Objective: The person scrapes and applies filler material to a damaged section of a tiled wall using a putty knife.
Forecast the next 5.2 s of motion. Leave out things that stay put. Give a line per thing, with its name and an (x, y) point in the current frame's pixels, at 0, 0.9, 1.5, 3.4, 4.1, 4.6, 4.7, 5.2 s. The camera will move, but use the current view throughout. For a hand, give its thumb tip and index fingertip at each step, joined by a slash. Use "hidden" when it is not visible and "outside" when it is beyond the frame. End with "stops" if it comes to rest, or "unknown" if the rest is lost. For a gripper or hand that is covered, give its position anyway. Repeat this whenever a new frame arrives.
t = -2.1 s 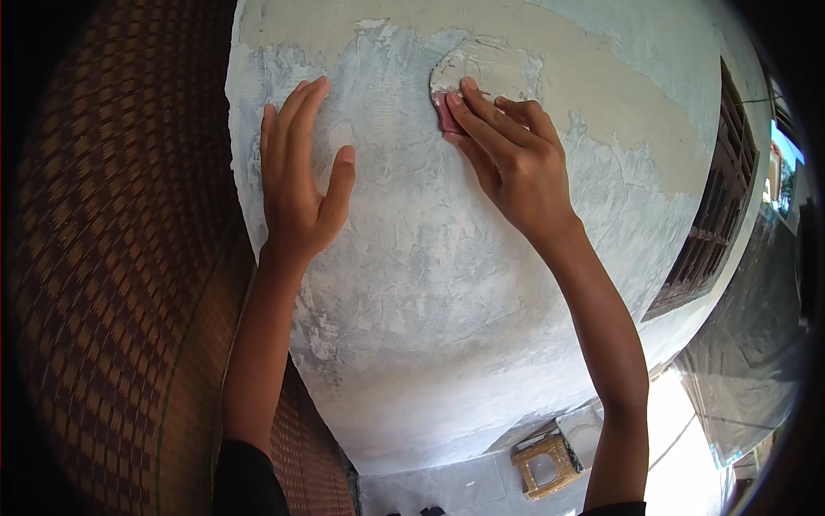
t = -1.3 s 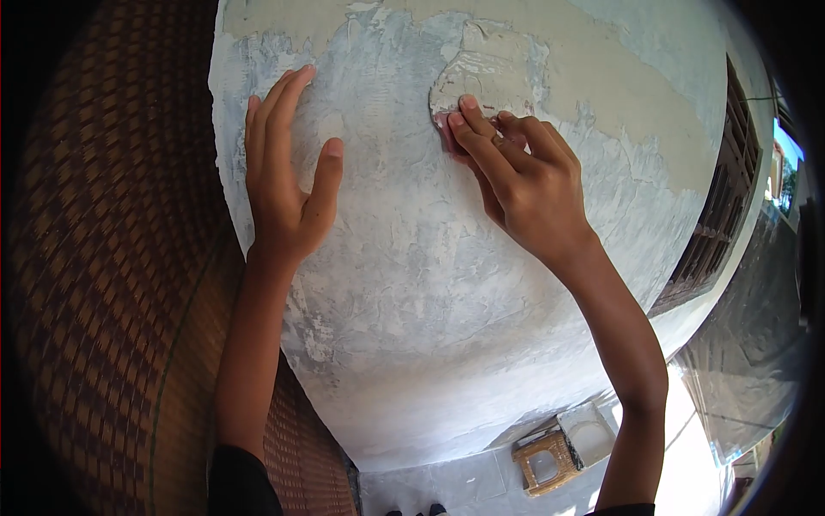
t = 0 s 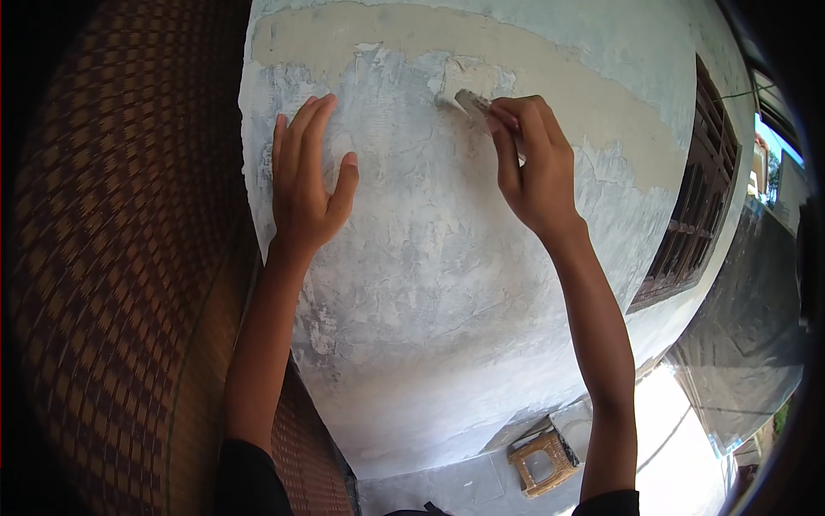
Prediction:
red hexagonal putty scraper: (480, 108) (518, 85) (540, 85) hidden hidden (503, 42) (504, 46) (512, 86)
right hand: (487, 123)/(494, 109) (536, 63)/(533, 70) (556, 68)/(550, 74) unknown

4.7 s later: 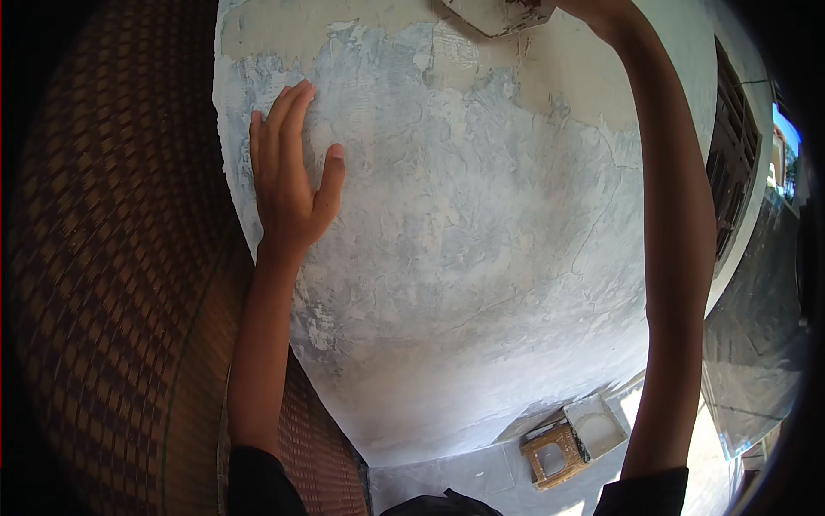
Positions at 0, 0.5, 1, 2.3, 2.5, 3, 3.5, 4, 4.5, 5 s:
red hexagonal putty scraper: (500, 14) (514, 59) (534, 68) (491, 71) (549, 85) (543, 72) (543, 64) (515, 61) (505, 73) (524, 78)
right hand: outside (540, 29)/(532, 37) (559, 48)/(548, 54) (526, 44)/(521, 54) (570, 62)/(557, 71) (572, 47)/(556, 53) (575, 44)/(560, 54) (548, 32)/(537, 41) (537, 46)/(533, 61) (543, 56)/(563, 61)

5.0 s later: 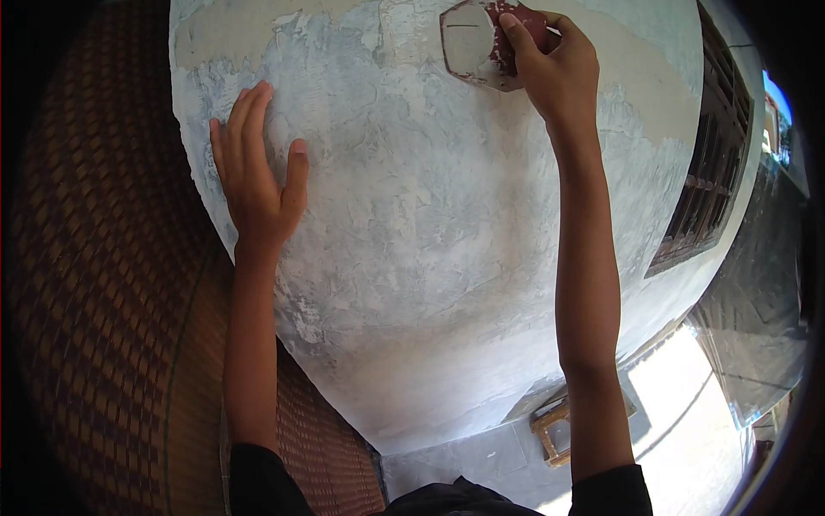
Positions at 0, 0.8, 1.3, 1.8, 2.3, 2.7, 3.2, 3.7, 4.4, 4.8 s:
red hexagonal putty scraper: (485, 45) (530, 36) (531, 35) (546, 39) (431, 30) (504, 36) (534, 41) (493, 33) (535, 36) (477, 35)
right hand: (501, 18)/(527, 23) (556, 10)/(554, 21) (551, 15)/(563, 23) (566, 19)/(577, 26) outside/(461, 10) (531, 15)/(543, 19) (549, 20)/(561, 29) (519, 4)/(523, 22) (554, 5)/(551, 22) (501, 11)/(518, 21)

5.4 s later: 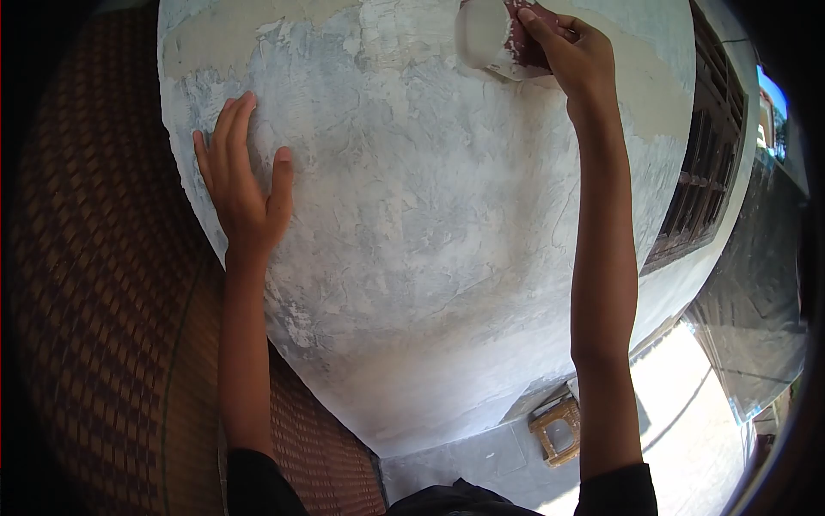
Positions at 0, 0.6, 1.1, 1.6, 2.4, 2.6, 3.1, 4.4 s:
red hexagonal putty scraper: (500, 36) (519, 46) (435, 39) (434, 53) (467, 54) (460, 56) (444, 46) (552, 72)
right hand: (522, 12)/(531, 24) (532, 26)/(545, 31) (467, 4)/(479, 17) (465, 26)/(483, 36) (493, 32)/(506, 36) (483, 33)/(497, 41) (474, 18)/(485, 28) (571, 58)/(575, 60)

